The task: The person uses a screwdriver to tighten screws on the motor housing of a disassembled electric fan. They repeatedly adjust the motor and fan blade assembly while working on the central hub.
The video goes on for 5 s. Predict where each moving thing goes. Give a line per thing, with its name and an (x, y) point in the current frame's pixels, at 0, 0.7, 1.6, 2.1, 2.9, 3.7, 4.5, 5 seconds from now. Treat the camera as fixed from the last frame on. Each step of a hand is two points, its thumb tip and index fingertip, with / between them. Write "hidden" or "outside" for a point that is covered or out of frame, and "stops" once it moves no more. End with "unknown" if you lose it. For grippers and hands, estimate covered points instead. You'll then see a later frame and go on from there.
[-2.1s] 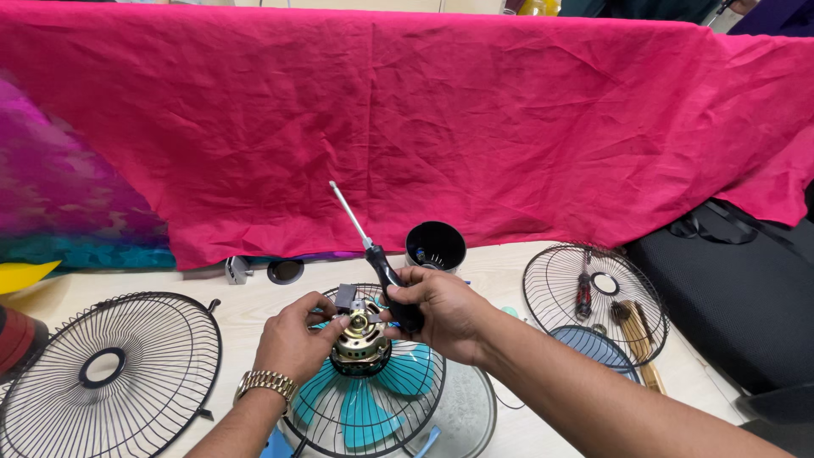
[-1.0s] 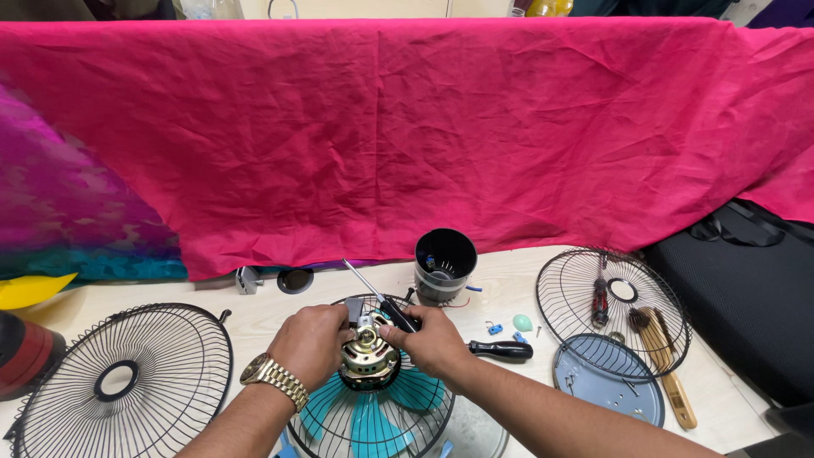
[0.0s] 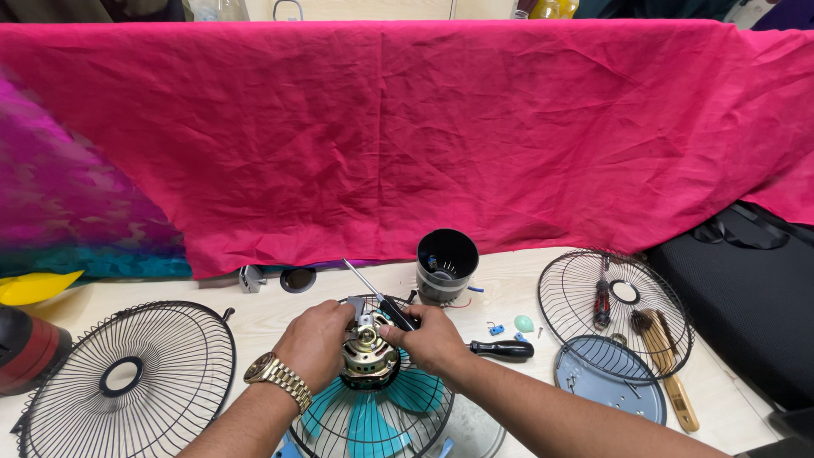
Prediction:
left hand: (340, 337)/(351, 317) (339, 333)/(346, 321) (350, 335)/(336, 328) (351, 335)/(344, 329) (349, 334)/(343, 327) (344, 339)/(340, 325) (346, 344)/(339, 330) (339, 347)/(352, 326)

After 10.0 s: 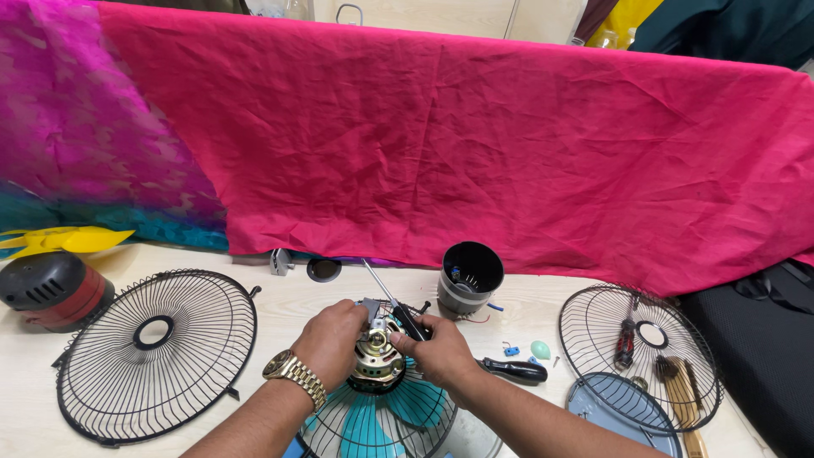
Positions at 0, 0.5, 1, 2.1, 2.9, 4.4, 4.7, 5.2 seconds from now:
left hand: (350, 344)/(364, 322) (350, 339)/(365, 315) (359, 336)/(353, 324) (359, 333)/(351, 328) (362, 331)/(356, 347) (364, 325)/(360, 336) stops

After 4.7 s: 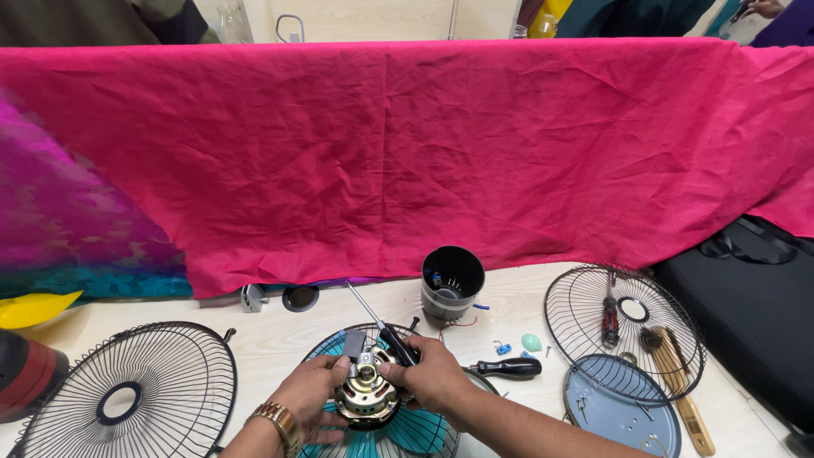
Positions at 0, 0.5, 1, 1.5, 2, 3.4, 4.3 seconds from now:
left hand: (349, 361)/(349, 366) (348, 362)/(352, 371) (348, 365)/(351, 370) (349, 367)/(352, 370) (350, 363)/(350, 369) (335, 386)/(346, 358) (340, 384)/(335, 364)

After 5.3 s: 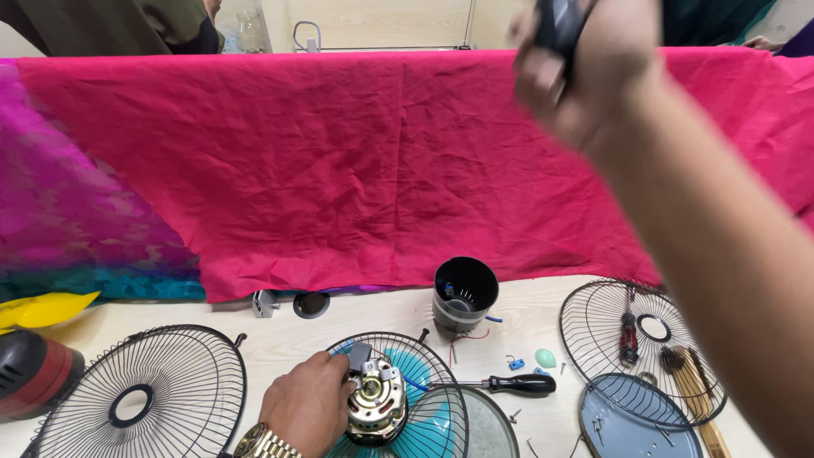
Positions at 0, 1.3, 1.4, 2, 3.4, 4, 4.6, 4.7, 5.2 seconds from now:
black-handled screwdriver: (557, 23) (397, 337) stops
left hand: (352, 388)/(342, 375) (350, 390)/(341, 376) (350, 389)/(338, 379) (341, 392)/(340, 377) (337, 396)/(344, 369) (344, 390)/(343, 370) (342, 392)/(336, 377) (339, 394)/(344, 373) (335, 402)/(349, 366)
right hand: (518, 25)/(492, 47) (386, 375)/(391, 371) (384, 375)/(390, 372) (382, 372)/(391, 369) (382, 368)/(391, 363) (381, 373)/(390, 367) stops

